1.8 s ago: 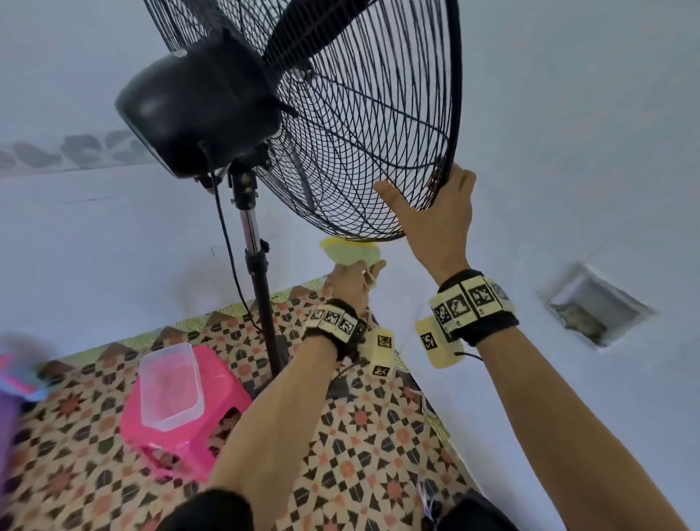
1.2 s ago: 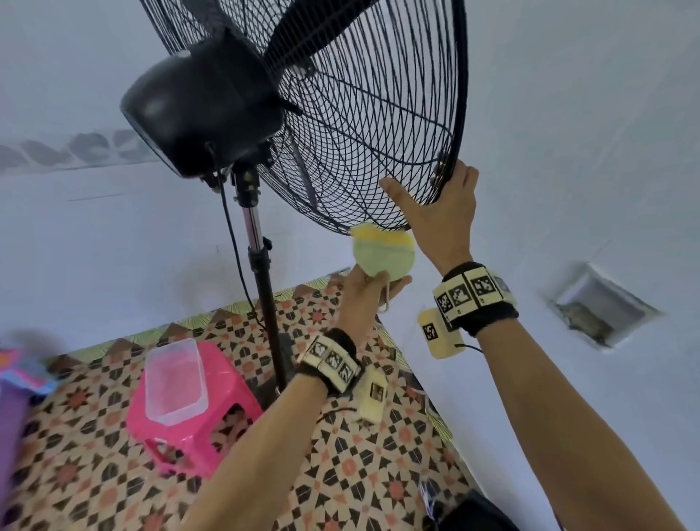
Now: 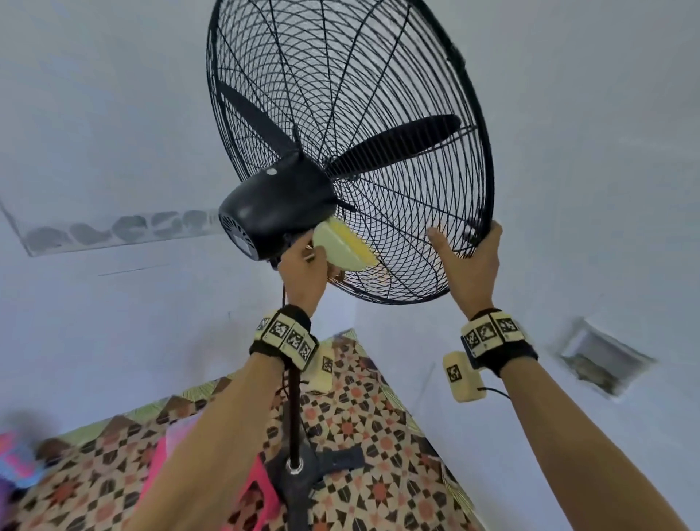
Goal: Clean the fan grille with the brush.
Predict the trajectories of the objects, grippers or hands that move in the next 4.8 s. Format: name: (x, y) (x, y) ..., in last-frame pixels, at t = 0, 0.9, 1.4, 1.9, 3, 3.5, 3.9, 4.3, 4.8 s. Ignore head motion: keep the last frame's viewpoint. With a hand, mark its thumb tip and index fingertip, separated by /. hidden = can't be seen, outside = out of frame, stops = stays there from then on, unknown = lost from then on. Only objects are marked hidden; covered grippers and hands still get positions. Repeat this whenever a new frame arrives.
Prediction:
pale green brush with yellow bristles: (343, 245) (350, 246) (366, 258) (373, 275) (372, 280) (382, 296) (386, 309) (412, 324) (427, 328)
left hand: (319, 251)/(322, 234) (324, 251)/(332, 237) (341, 265)/(345, 249) (352, 277)/(353, 260) (354, 293)/(346, 270) (365, 308)/(350, 285) (374, 322)/(362, 302) (396, 338)/(383, 318) (441, 353)/(435, 341)
right hand: (435, 229)/(475, 217) (435, 229)/(476, 220) (433, 233)/(478, 223) (434, 233)/(478, 223) (433, 233)/(477, 224) (432, 243)/(479, 228) (430, 247)/(475, 229) (436, 255)/(476, 229) (438, 254)/(474, 230)

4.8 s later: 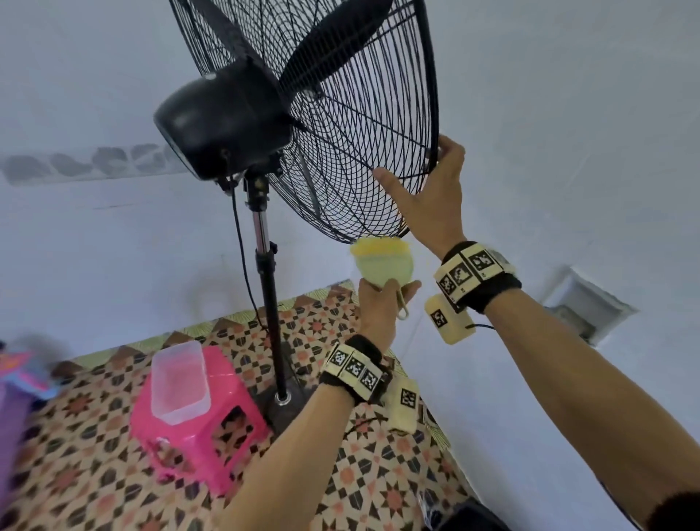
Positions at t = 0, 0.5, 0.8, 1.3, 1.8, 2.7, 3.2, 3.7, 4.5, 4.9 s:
pale green brush with yellow bristles: (383, 261) (374, 264) (352, 263) (380, 255) (308, 186) (304, 160) (302, 172) stops
left hand: (394, 286)/(391, 274) (379, 287)/(372, 279) (374, 282)/(367, 280) (373, 274)/(366, 273) (285, 195)/(280, 187) (280, 172)/(275, 163) (281, 180)/(276, 170) (284, 181)/(278, 170) (280, 180)/(275, 169) (279, 179)/(274, 168)
right hand: (382, 170)/(431, 146) (382, 165)/(431, 141) (382, 164)/(431, 141) (383, 167)/(433, 143) (384, 162)/(438, 138) (375, 105)/(435, 98) (378, 106)/(436, 104) (375, 109)/(435, 106) stops

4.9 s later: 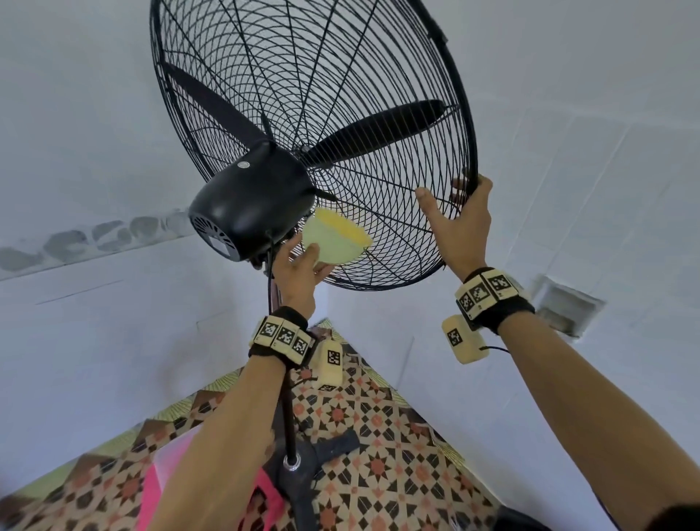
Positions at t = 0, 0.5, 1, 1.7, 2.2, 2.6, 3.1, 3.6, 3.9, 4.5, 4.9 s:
pale green brush with yellow bristles: (335, 238) (344, 231) (347, 240) (362, 241) (364, 237) (369, 244) (376, 244) (376, 268) (383, 248) (387, 283) (392, 280)
left hand: (316, 248)/(304, 238) (328, 248)/(315, 238) (329, 255)/(316, 245) (342, 257)/(329, 247) (345, 255)/(332, 244) (347, 262)/(334, 251) (357, 264)/(344, 254) (360, 280)/(346, 270) (364, 268)/(350, 259) (373, 295)/(360, 289) (377, 293)/(365, 285)
right hand: (425, 187)/(461, 178) (421, 186)/(460, 178) (423, 189)/(461, 179) (420, 189)/(461, 179) (423, 188)/(462, 181) (421, 189)/(460, 183) (422, 190)/(463, 183) (424, 189)/(462, 183) (421, 191)/(462, 183) (460, 190)/(463, 180) (454, 191)/(461, 182)

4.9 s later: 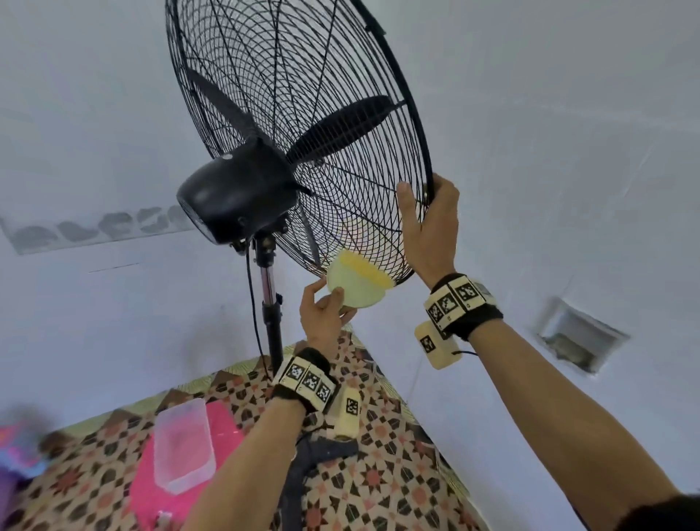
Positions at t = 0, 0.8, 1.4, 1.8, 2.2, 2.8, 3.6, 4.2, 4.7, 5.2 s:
pale green brush with yellow bristles: (358, 278) (377, 262) (377, 296) (382, 298) (396, 273) (390, 293) (348, 236) (325, 205) (291, 185) (285, 185)
left hand: (340, 289)/(331, 280) (359, 283)/(350, 279) (365, 310)/(356, 313) (372, 311)/(362, 316) (388, 296)/(379, 305) (384, 306)/(377, 314) (324, 248)/(303, 234) (302, 195)/(311, 201) (269, 175)/(270, 179) (263, 179)/(269, 183)
right hand: (406, 188)/(424, 181) (426, 184)/(429, 196) (421, 184)/(427, 196) (422, 185)/(427, 196) (421, 187)/(427, 197) (420, 186)/(428, 195) (423, 178)/(429, 188) (343, 216)/(339, 208) (366, 152)/(414, 91) (364, 149)/(419, 106)

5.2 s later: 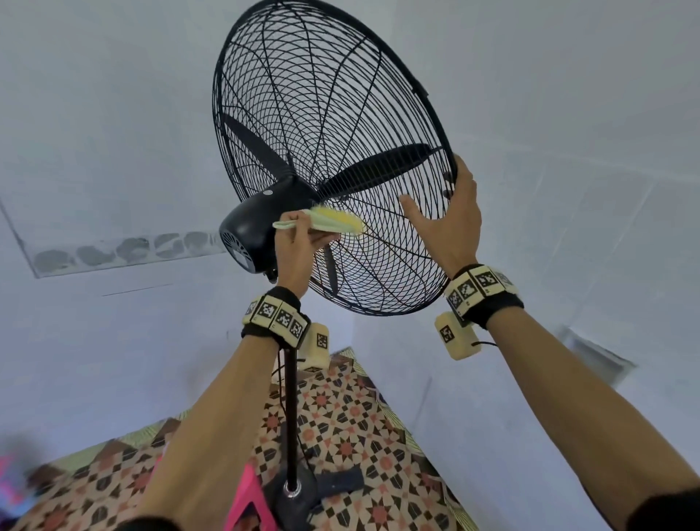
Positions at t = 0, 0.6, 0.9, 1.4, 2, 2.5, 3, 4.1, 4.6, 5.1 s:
pale green brush with yellow bristles: (328, 221) (370, 248) (356, 238) (376, 247) (425, 268) (409, 265) (431, 277) (469, 284) (441, 286) (449, 264)
left hand: (309, 216)/(314, 219) (349, 241)/(353, 245) (335, 235)/(340, 236) (365, 250)/(369, 250) (413, 274)/(414, 277) (380, 258)/(390, 263) (420, 277)/(420, 281) (475, 290)/(463, 290) (435, 288)/(443, 290) (427, 264)/(425, 269)
right hand: (408, 193)/(456, 158) (411, 200)/(460, 164) (407, 200)/(456, 164) (439, 204)/(459, 187) (464, 225)/(445, 232) (466, 233)/(450, 234) (464, 235)/(448, 236) (456, 233)/(448, 241) (460, 235)/(450, 242) (456, 230)/(442, 239)

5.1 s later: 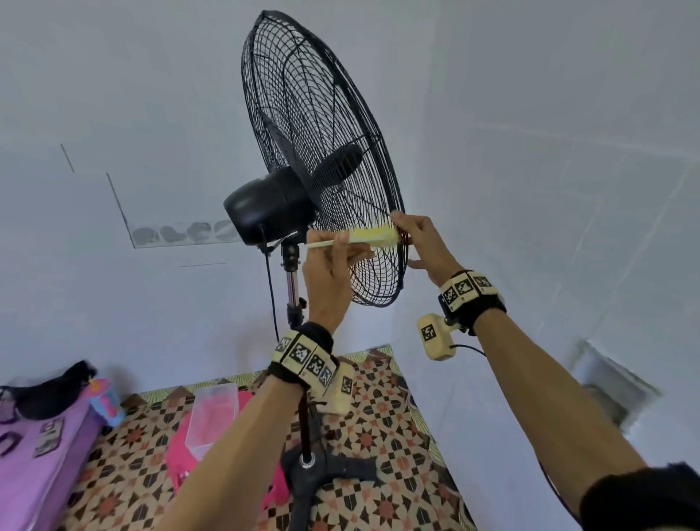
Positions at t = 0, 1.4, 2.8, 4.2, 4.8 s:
pale green brush with yellow bristles: (366, 238) (301, 180) (305, 171) (326, 213) (319, 173)
left hand: (342, 235)/(343, 241) (282, 197)/(294, 186) (285, 193)/(297, 177) (303, 226)/(325, 212) (298, 202)/(309, 182)
right hand: (391, 209)/(396, 222) (333, 169)/(375, 129) (351, 169)/(397, 138) (353, 174)/(400, 144) (351, 173)/(398, 145)

